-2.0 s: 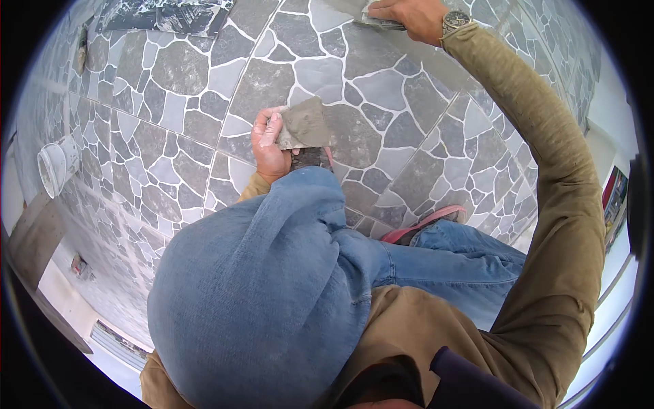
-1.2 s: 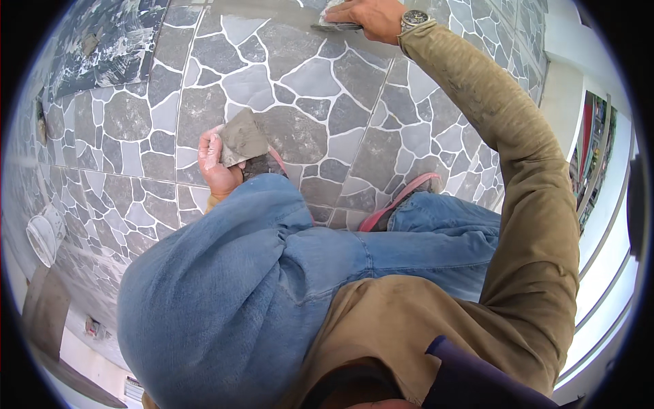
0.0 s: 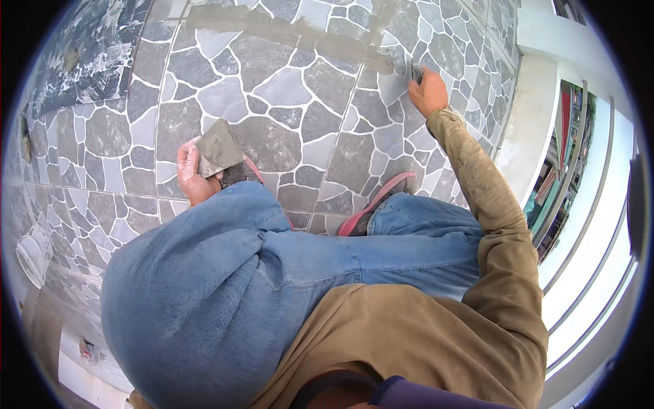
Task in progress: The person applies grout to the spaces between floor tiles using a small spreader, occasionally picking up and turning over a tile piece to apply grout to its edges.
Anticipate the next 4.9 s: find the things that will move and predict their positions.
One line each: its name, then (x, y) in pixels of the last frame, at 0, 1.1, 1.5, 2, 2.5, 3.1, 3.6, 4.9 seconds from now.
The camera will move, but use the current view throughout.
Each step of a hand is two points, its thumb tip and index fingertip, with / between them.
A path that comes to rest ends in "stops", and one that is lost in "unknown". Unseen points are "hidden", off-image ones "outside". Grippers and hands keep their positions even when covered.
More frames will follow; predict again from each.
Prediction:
square tile piece loaded with grout: (219, 148) (221, 144) (218, 87) outside outside outside (373, 75) (299, 2)
dark rectangular grout spreader: (416, 74) outside (410, 76) (426, 89) (409, 77) (416, 107) (436, 100) (460, 119)
left hand: (188, 150)/(196, 142) (191, 145)/(199, 137) (185, 72)/(203, 62) outside outside outside (393, 44)/(378, 55) outside
right hand: (400, 84)/(406, 75) outside (420, 97)/(417, 75) (415, 100)/(424, 88) (407, 95)/(407, 76) (420, 127)/(423, 102) (441, 120)/(449, 98) (452, 138)/(458, 115)

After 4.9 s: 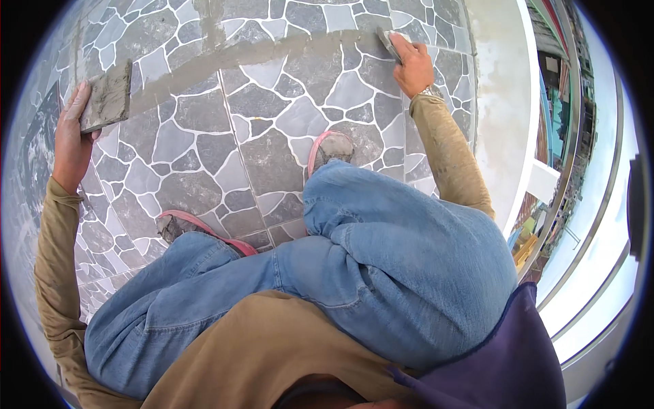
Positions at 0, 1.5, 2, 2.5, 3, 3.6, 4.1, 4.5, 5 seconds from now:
square tile piece loaded with grout: (106, 98) (62, 133) (54, 126) (58, 115) (65, 127) (91, 130) (91, 123) (90, 127) (84, 132)
dark rectangular grout spreader: (390, 44) (400, 35) (402, 37) (252, 53) (297, 23) (217, 60) (223, 40) (232, 56) (254, 73)
left hand: (85, 88)/(101, 81) (53, 148)/(47, 122) (46, 144)/(43, 122) (44, 130)/(48, 112) (51, 134)/(53, 117) (70, 118)/(80, 118) (69, 110)/(78, 108) (70, 113)/(79, 113) (69, 119)/(80, 119)
right hand: (395, 70)/(384, 41) (406, 54)/(399, 32) (403, 43)/(407, 38) (254, 62)/(265, 53) (304, 31)/(293, 15) (239, 64)/(222, 56) (245, 39)/(219, 34) (253, 44)/(224, 43) (283, 70)/(245, 70)

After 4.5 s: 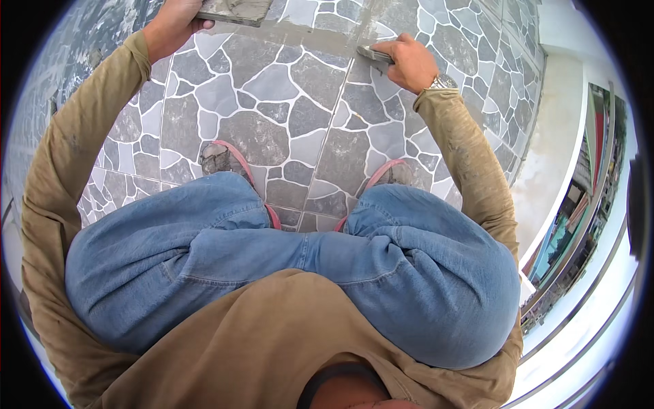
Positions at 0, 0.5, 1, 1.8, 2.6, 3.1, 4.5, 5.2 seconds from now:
square tile piece loaded with grout: (235, 8) (222, 7) (202, 12) hidden hidden hidden (374, 16) (350, 40)
dark rectangular grout spreader: (375, 54) (383, 80) (391, 79) (418, 67) (347, 55) (441, 95) (429, 70) (440, 71)
left hand: outside outside outside outside outside outside (363, 1)/outside (333, 14)/(348, 14)
right hand: (397, 58)/(376, 40) (407, 95)/(379, 72) (406, 94)/(381, 75) (418, 83)/(412, 57) (353, 55)/(347, 53) (465, 102)/(438, 88) (455, 73)/(443, 75) (465, 72)/(458, 71)

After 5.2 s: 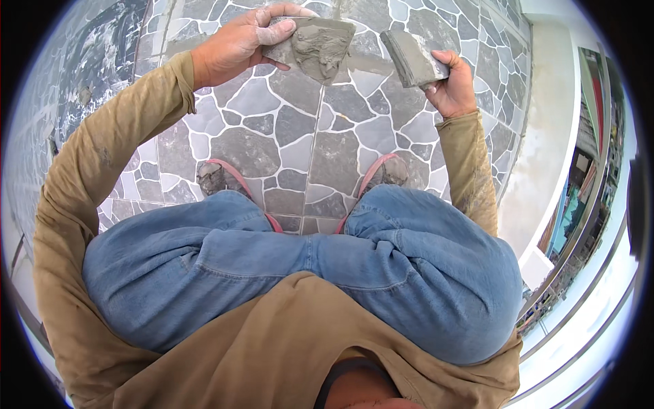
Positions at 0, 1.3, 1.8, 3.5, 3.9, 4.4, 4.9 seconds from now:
square tile piece loaded with grout: (312, 46) hidden hidden hidden hidden (343, 57) (263, 6)
dark rectangular grout spreader: (414, 58) (266, 27) (333, 41) (312, 53) (402, 51) (591, 112) (523, 24)
left hand: (288, 24)/(306, 20) outside (106, 19)/(118, 8) (163, 3)/outside (158, 10)/(177, 4) (329, 33)/(343, 40) outside
right hand: (439, 54)/(432, 54) (290, 24)/(275, 23) (358, 43)/(323, 40) (331, 59)/(306, 57) (424, 68)/(407, 46) (593, 120)/(591, 102) (537, 15)/(536, 10)

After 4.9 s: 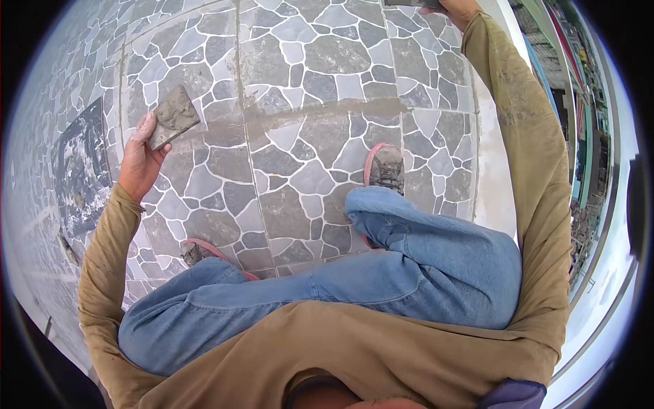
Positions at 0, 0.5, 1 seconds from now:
square tile piece loaded with grout: (172, 117) (218, 72) (317, 19)
dark rectangular grout spreader: (411, 2) outside (355, 39)
left hand: (152, 114)/(165, 106) (194, 76)/(206, 71) (309, 40)/(291, 19)
right hand: outside outside (376, 26)/(361, 31)

